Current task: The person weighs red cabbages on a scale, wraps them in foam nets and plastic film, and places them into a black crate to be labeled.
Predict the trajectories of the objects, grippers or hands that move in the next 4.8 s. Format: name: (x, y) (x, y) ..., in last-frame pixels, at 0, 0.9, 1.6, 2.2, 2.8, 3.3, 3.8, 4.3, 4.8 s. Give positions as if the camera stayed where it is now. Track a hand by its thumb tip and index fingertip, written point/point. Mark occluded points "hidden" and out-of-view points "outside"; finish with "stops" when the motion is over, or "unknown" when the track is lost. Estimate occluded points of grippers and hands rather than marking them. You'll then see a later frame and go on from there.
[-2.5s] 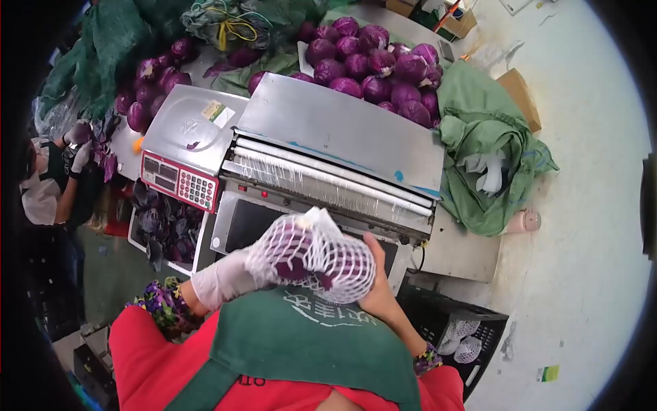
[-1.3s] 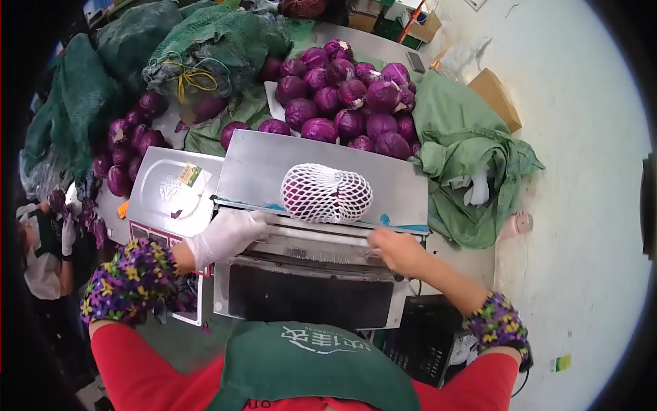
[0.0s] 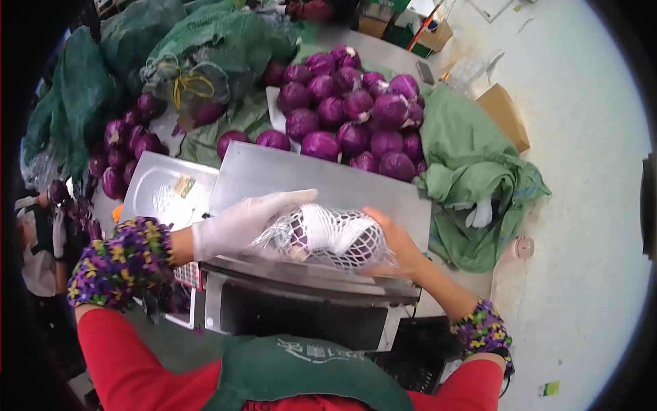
pair of red cabbages in white foam net: (328, 237) (312, 353) (277, 405) outside (463, 406) (465, 396) hidden hidden hidden
large red cabbage: hidden hidden hidden hidden hidden hidden (126, 159) (142, 142) (139, 134)
clear plastic film sheet: (320, 242) (300, 352) (276, 404) outside (462, 405) (465, 396) hidden hidden hidden
left hand: (292, 256)/(310, 201) (219, 324)/(229, 338) (303, 359)/(306, 354) (426, 408)/(414, 407) (461, 410)/(458, 403) (407, 388)/(408, 376) (111, 203)/(101, 196) (154, 144)/(142, 134) (139, 129)/(134, 125)
right hand: (362, 266)/(364, 216) (385, 340)/(378, 351) (285, 395)/(283, 395) outside/(443, 404) (463, 403)/(471, 410) (468, 394)/(475, 399) (484, 308)/(498, 305) (198, 169)/(188, 146) (148, 157)/(162, 131)

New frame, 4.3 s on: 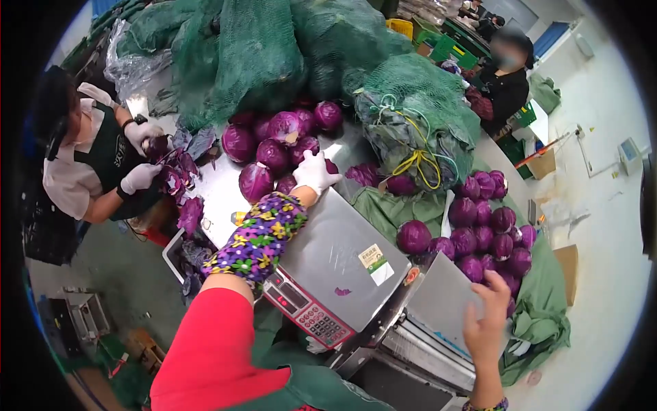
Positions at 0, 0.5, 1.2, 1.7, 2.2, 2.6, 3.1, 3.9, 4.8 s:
large red cabbage: (324, 169) (370, 189) (357, 254) (357, 256) (462, 322) (485, 347) stops
small dark red cabbage: (287, 185) (287, 185) (294, 184) (307, 188) (434, 299) (480, 342) stops
white foam net sleeve: hidden hidden hidden hidden hidden hidden (519, 343) (487, 403) (463, 407)
left hand: (336, 179)/(322, 156) (376, 187)/(355, 165) (313, 184)/(283, 169) (317, 190)/(299, 172) (449, 308)/(438, 279) (485, 360)/(505, 337) (489, 364)/(506, 340) (477, 397)/(475, 393) outside/(446, 406)
right hand: (475, 308)/(480, 290) (415, 255)/(426, 228) (347, 266)/(376, 230) (348, 265)/(377, 230) (461, 330)/(473, 304) (496, 356)/(499, 335) (519, 348)/(519, 347) (516, 393)/(509, 392) (503, 388)/(499, 388)

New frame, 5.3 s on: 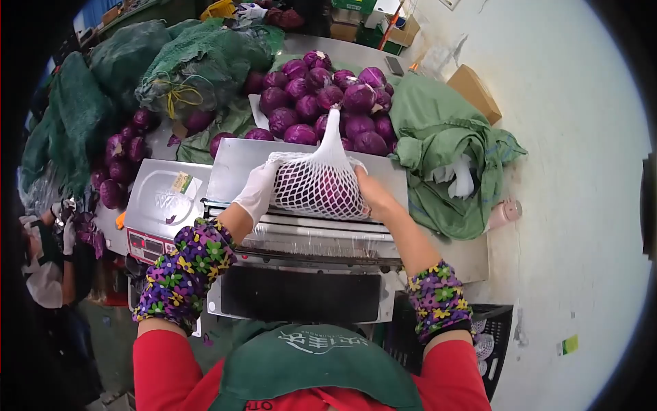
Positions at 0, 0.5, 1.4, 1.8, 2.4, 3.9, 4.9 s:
large red cabbage: (337, 190) (338, 319) (314, 318) (329, 228) (322, 185) (329, 194) (325, 191)
small dark red cabbage: (294, 185) (276, 316) (287, 291) (292, 193) (288, 187) (291, 185) (282, 188)
white foam net sleeve: (318, 180) (308, 310) (298, 296) (306, 198) (302, 190) (311, 189) (305, 190)
left hand: (277, 158)/(285, 165) (267, 294)/(286, 290) (269, 287)/(288, 267) (272, 163)/(278, 162) (303, 167)/(301, 165) (294, 181)/(287, 154) (262, 184)/(292, 164)
right hand: (355, 169)/(345, 187) (330, 288)/(318, 282) (328, 343)/(316, 280) (347, 220)/(340, 188) (316, 162)/(316, 157) (337, 194)/(344, 163) (356, 190)/(337, 168)

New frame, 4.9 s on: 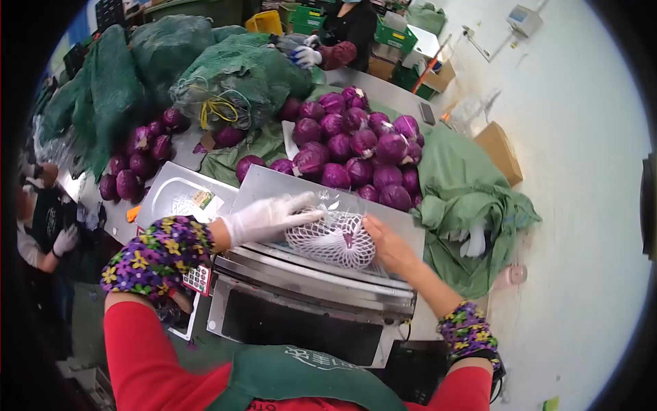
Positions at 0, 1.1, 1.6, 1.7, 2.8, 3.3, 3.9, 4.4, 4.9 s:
large red cabbage: (348, 241) (341, 326) (329, 344) (331, 348) outside outside outside hidden hidden
small dark red cabbage: (307, 232) (288, 317) (284, 338) (285, 342) (299, 397) outside outside hidden hidden
white foam net sleeve: (328, 238) (315, 322) (307, 341) (309, 346) (305, 408) outside outside hidden hidden
clear plastic film sheet: (334, 218) (313, 309) (305, 337) (306, 346) (305, 408) outside outside hidden hidden
left hand: (288, 224)/(322, 213) (286, 310)/(295, 306) (237, 339)/(240, 342) (227, 321)/(232, 333) (285, 336)/(305, 339) outside (398, 401)/(398, 399) (274, 337)/(283, 324) (219, 202)/(230, 196)
right hand: (377, 243)/(364, 222) (362, 329)/(347, 309) (361, 359)/(352, 358) (382, 348)/(372, 355) outside outside outside (448, 348)/(455, 336) (301, 159)/(319, 139)

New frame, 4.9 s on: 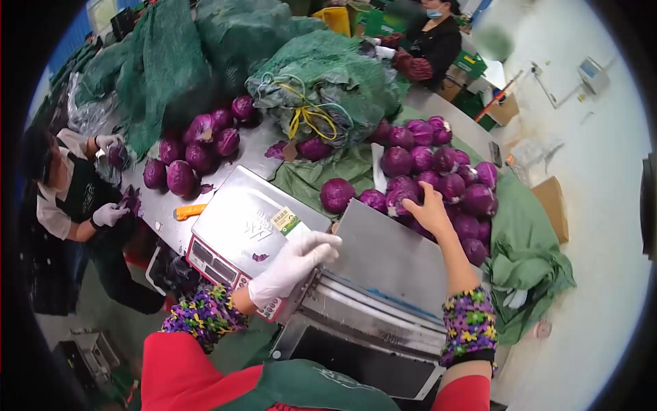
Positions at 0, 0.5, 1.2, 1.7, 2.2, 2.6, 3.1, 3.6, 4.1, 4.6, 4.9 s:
red cabbage with pale stem: (428, 184) (437, 189) (438, 283) (438, 281) (435, 289) (448, 300) stops
oval red cabbage: (227, 142) (227, 142) (229, 139) (235, 133) (413, 274) (419, 295) (416, 286) stops
white foam net sleeve: hidden hidden hidden hidden hidden hidden (522, 312) (460, 392) (448, 397) outside (432, 390)
left hand: (327, 249)/(338, 242) (324, 199)/(327, 169) (240, 143)/(241, 132) (237, 147)/(241, 114) (415, 297)/(426, 254) (426, 323)/(460, 296) (452, 341)/(473, 328) (466, 391)/(469, 379) (419, 373)/(421, 353) (432, 372)/(454, 358) (412, 386)/(409, 386)
right hand: (405, 203)/(421, 182) (418, 189)/(428, 170) (422, 296)/(441, 258) (423, 292)/(439, 261) (433, 309)/(445, 267) (496, 305)/(491, 308) (522, 320)/(522, 313) (486, 380)/(480, 379) (452, 374)/(446, 375) (425, 374)/(422, 363) (480, 356)/(473, 357)

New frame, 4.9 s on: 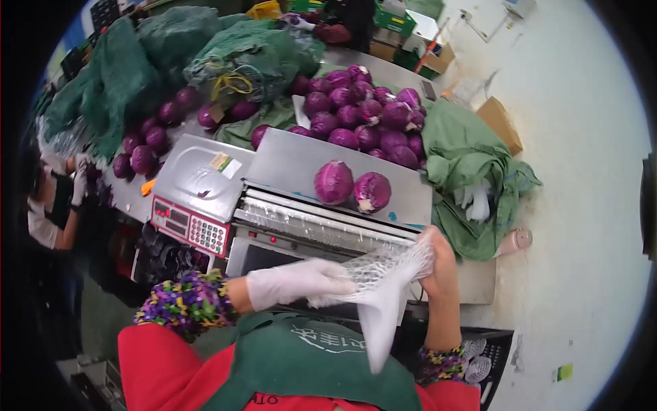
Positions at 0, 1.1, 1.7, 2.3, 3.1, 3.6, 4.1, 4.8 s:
red cabbage with pale stem: (372, 191) (372, 191) (372, 191) (364, 290) (361, 296) (368, 192) (364, 194) (368, 190)
oval red cabbage: (334, 182) (334, 182) (334, 182) (308, 275) (310, 291) (332, 182) stops
white foam net sleeve: (378, 283) (352, 211) (356, 181) (339, 285) (336, 291) (352, 186) stops
left hand: (347, 274)/(349, 280) (323, 176)/(338, 176) (320, 162)/(316, 160) (309, 238)/(323, 242) (308, 291)/(315, 254) (328, 181)/(326, 155) (336, 152)/(346, 164) (281, 208)/(284, 209)
right hand: (423, 235)/(415, 238) (397, 212)/(387, 207) (398, 182)/(394, 183) (361, 249)/(343, 261) (358, 327)/(381, 267) (369, 216)/(384, 176) (380, 174)/(370, 175) (396, 242)/(397, 239)

